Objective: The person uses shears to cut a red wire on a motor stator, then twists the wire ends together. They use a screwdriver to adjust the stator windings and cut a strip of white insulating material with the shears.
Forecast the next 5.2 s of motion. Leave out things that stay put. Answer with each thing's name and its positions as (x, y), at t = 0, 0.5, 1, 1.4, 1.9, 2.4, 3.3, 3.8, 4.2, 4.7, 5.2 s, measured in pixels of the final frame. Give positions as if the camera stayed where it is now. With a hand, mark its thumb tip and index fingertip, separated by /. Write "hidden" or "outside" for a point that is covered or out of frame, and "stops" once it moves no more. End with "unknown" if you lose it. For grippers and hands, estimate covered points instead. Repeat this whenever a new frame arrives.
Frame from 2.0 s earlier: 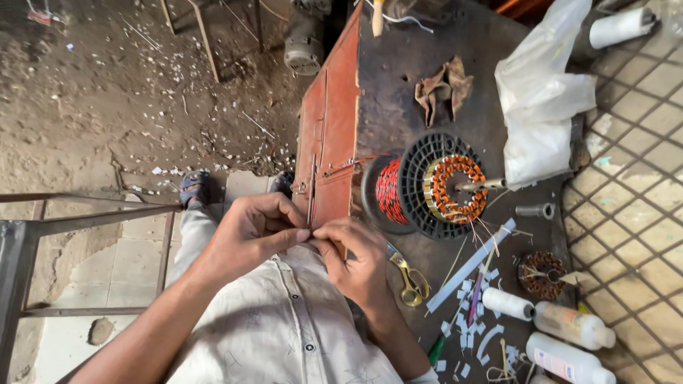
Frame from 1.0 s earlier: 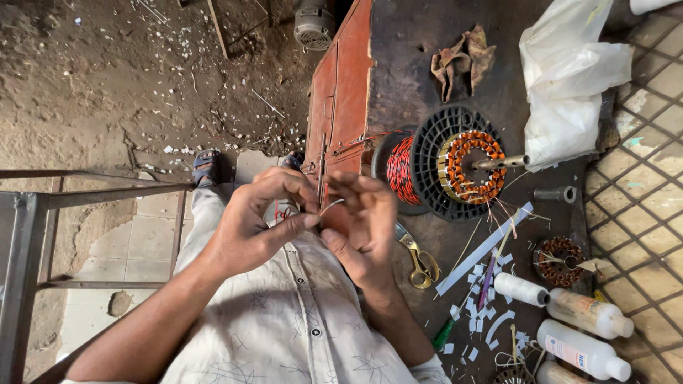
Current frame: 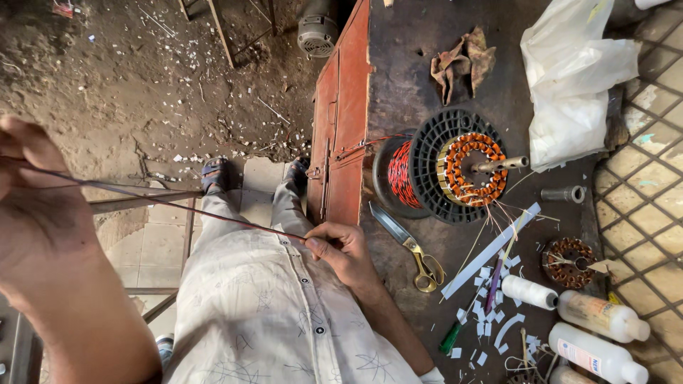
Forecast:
red and black wire piece: (171, 204) (322, 234) (332, 240) (335, 242) (346, 237) (344, 242) (332, 243) (284, 275) (263, 201) (327, 244) (262, 206)
left hand: (25, 150)/outside (302, 234)/(314, 227) (315, 235)/(320, 229) (320, 239)/(326, 232) (338, 239)/(326, 229) (331, 250)/(323, 236) (317, 253)/(326, 240) (327, 248)/(328, 262) (310, 243)/(320, 237) stops
right hand: (310, 242)/(306, 243) (325, 241)/(329, 238) (348, 244)/(338, 240) (347, 244)/(348, 245) (350, 242)/(353, 239) (351, 245)/(357, 224) (344, 256)/(343, 242) (335, 251)/(338, 248) (333, 242)/(330, 239) (329, 249)/(327, 249) (332, 247)/(332, 249)

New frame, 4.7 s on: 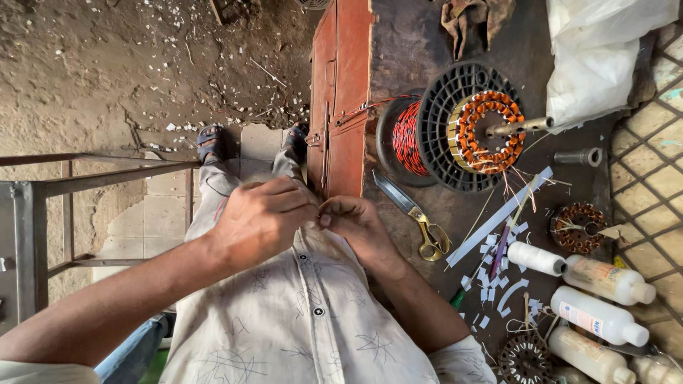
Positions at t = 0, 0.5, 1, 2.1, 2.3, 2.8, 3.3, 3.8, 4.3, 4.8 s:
gold-handled shears: (416, 215) (416, 215) (416, 215) (416, 215) (416, 215) (416, 215) (416, 215) (416, 215) (460, 226) hidden
red and black wire piece: (318, 213) (245, 174) (232, 176) (185, 201) (256, 171) (308, 221) (350, 215) (389, 200) (456, 222) (468, 199)
copper-wound stator with shaft: (487, 131) (487, 131) (487, 131) (487, 131) (487, 131) (487, 131) (487, 131) (487, 131) (487, 131) (477, 145)
left hand: (294, 220)/(312, 212) (299, 218)/(314, 210) (300, 218)/(313, 208) (260, 213)/(275, 198) (169, 155)/(181, 159) (289, 234)/(305, 234) (330, 206)/(328, 190) (350, 178)/(353, 155) (332, 201)/(341, 182) (415, 143)/(410, 104)
right hand: (322, 219)/(319, 218) (324, 217)/(324, 219) (322, 218)/(323, 217) (302, 209)/(299, 209) (323, 183)/(326, 172) (312, 231)/(314, 223) (337, 210)/(348, 207) (394, 204)/(395, 203) (459, 227)/(461, 227) (499, 177)/(492, 179)

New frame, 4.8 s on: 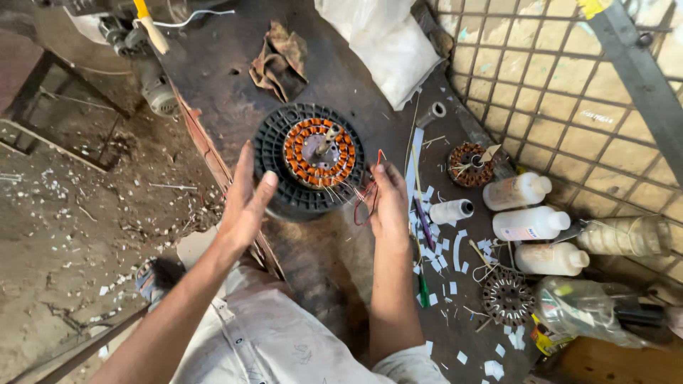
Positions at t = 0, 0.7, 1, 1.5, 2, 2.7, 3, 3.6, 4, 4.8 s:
red and black wire piece: (368, 194) (329, 195) (338, 210) (400, 225) (401, 236) (390, 241) (384, 242) (383, 245) (380, 250) (361, 205)
copper-wound stator with shaft: (319, 153) (325, 203) (310, 214) (252, 309) (252, 329) (248, 319) (238, 318) (245, 308) (242, 314) (251, 271)
black spool of red wire: (308, 162) (305, 205) (302, 211) (320, 201) stops
green-handled screwdriver: (423, 286) (423, 286) (423, 286) (423, 286) (423, 286) (423, 286) (423, 286) (423, 286) (423, 286) (430, 270)
left hand: (273, 181)/(255, 149) (265, 241)/(255, 201) (286, 257)/(251, 192) (298, 363)/(241, 211) outside/(239, 224) (314, 364)/(256, 223) (314, 362)/(257, 221) (312, 363)/(266, 218) (299, 372)/(264, 221) (244, 353)/(251, 284)
right hand: (379, 161)/(376, 166) (343, 198)/(343, 193) (361, 194)/(358, 194) (401, 220)/(407, 207) (390, 241)/(378, 236) (390, 249)/(391, 237) (399, 248)/(384, 245) (392, 254)/(390, 243) (385, 268)/(380, 253) (429, 284)/(439, 275)

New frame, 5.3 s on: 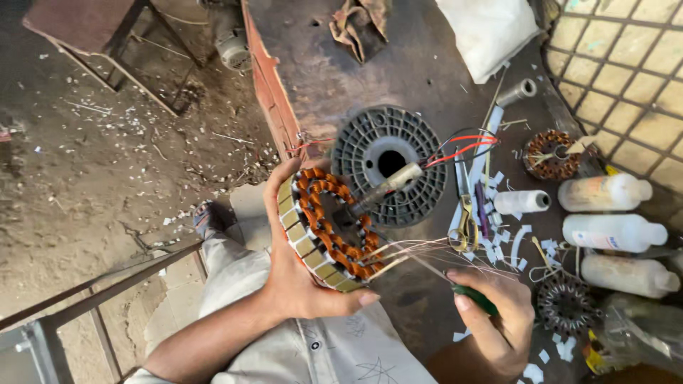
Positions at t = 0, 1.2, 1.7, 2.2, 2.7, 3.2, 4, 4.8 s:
red and black wire piece: (464, 144) (420, 134) (414, 126) (446, 167) (469, 189) (446, 161) (429, 160) (394, 159)
copper-wound stator with shaft: (331, 227) (304, 220) (296, 219) (310, 243) (327, 224) (396, 169) (403, 167) (395, 173)
green-handled screwdriver: (461, 288) (397, 264) (388, 254) (392, 277) (438, 233) (422, 165) (424, 211) (406, 213)
left hand: (372, 292)/(288, 165) (345, 278)/(262, 166) (328, 279)/(255, 160) (350, 308)/(274, 183) (331, 295)/(309, 163) (392, 206)/(390, 158) (387, 181)/(390, 163) (370, 188)/(367, 180)
right hand: (462, 297)/(460, 272) (414, 281)/(412, 260) (402, 266)/(401, 252) (393, 286)/(382, 270) (404, 239)/(402, 216) (404, 159)/(409, 156) (436, 238)/(432, 215) (418, 237)/(412, 216)

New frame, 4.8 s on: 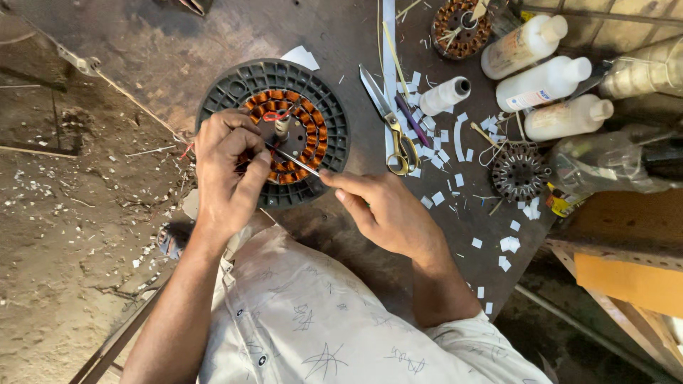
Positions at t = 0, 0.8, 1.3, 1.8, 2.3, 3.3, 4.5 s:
red and black wire piece: (276, 117) (269, 124) (277, 126) (285, 133) (291, 131) (289, 151) (288, 147)
green-handled screwdriver: (316, 173) (405, 161) (377, 165) stops
left hand: (268, 163)/(260, 154) (266, 170)/(258, 164) (295, 176)/(287, 163) (284, 187)/(232, 106) (288, 188)/(244, 111) (260, 180)/(275, 156) (291, 158)/(280, 150)
right hand: (340, 191)/(325, 172) (400, 167)/(399, 155) (302, 178)/(298, 158) (279, 161)/(282, 160) (285, 159)/(288, 162) (298, 165)/(299, 151) (289, 155)/(298, 147)

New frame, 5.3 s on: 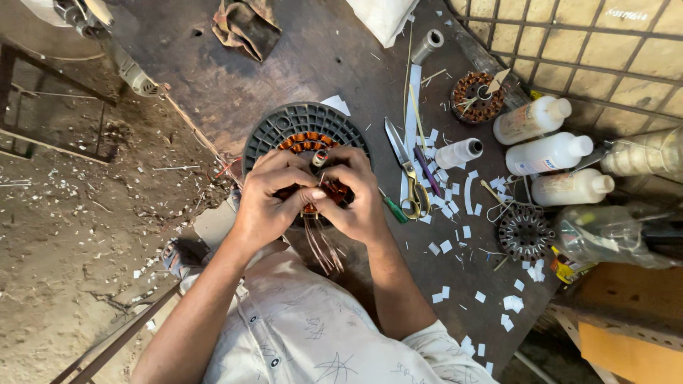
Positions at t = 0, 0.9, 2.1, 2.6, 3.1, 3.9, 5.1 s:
left hand: (321, 196)/(313, 185) (314, 196)/(308, 187) (296, 168)/(291, 174) (294, 203)/(303, 185) (314, 197)/(312, 182) (324, 195)/(314, 190) (282, 192)/(293, 172)
right hand: (317, 194)/(325, 182) (321, 192)/(327, 182) (342, 193)/(347, 187) (329, 197)/(333, 194) (336, 176)/(338, 172) (350, 165)/(352, 162) (341, 199)/(347, 191)

